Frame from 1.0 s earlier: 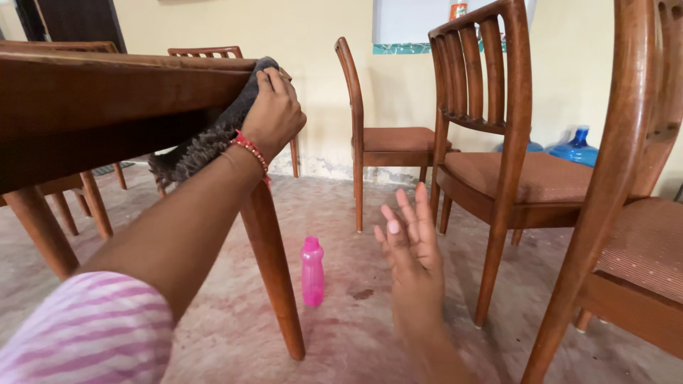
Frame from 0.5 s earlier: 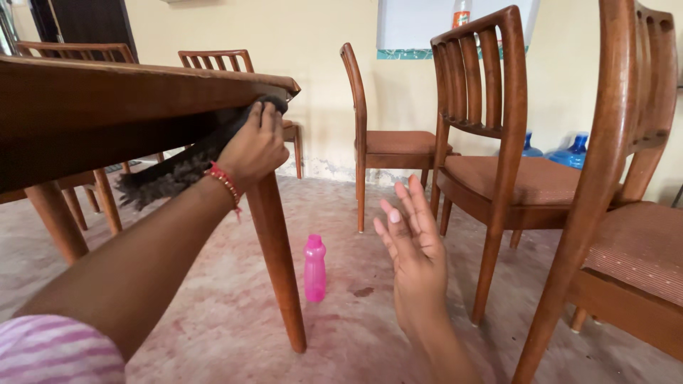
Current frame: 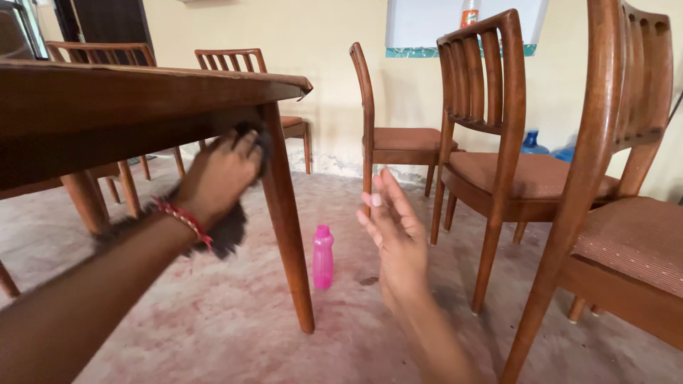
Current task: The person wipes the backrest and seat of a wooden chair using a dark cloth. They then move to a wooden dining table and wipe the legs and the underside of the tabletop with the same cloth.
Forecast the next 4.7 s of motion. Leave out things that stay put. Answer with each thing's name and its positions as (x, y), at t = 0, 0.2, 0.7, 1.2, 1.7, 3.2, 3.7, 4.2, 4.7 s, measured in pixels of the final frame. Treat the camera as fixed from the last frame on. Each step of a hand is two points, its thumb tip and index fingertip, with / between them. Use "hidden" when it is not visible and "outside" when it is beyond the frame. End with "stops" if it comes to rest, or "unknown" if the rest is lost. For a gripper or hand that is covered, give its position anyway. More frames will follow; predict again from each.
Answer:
dark gray cloth: (222, 208) (281, 232) (324, 276) (314, 270) (312, 252) outside outside hidden outside
left hand: (242, 165)/(253, 143) (277, 197)/(292, 169) (325, 220)/(329, 208) (314, 243)/(328, 222) (305, 245)/(308, 209) outside outside outside outside
right hand: (377, 198)/(384, 172) (352, 208)/(359, 187) (333, 241)/(370, 205) (320, 246)/(322, 231) (313, 229)/(321, 218) outside outside unknown

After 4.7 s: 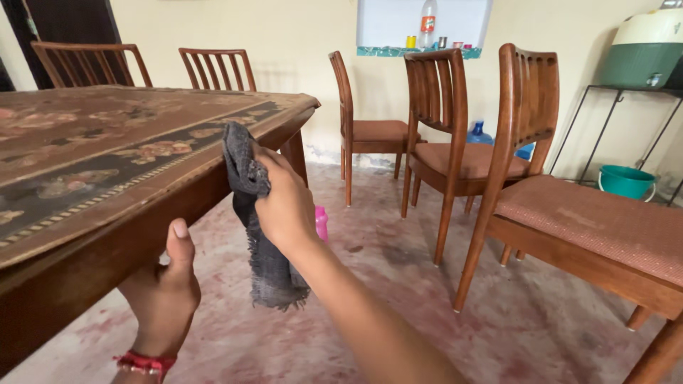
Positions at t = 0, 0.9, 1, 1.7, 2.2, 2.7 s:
dark gray cloth: (254, 213) (219, 247) (223, 248) (133, 317) (148, 321) outside
left hand: (182, 224)/(167, 212) (190, 223)/(189, 210) (193, 222)/(191, 210) (73, 315)/(62, 266) (80, 315)/(97, 272) (97, 292)/(110, 260)
right hand: (269, 191)/(252, 145) (230, 242)/(205, 177) (236, 244)/(208, 180) (132, 301)/(119, 241) (156, 276)/(149, 208) (40, 356)/(54, 272)

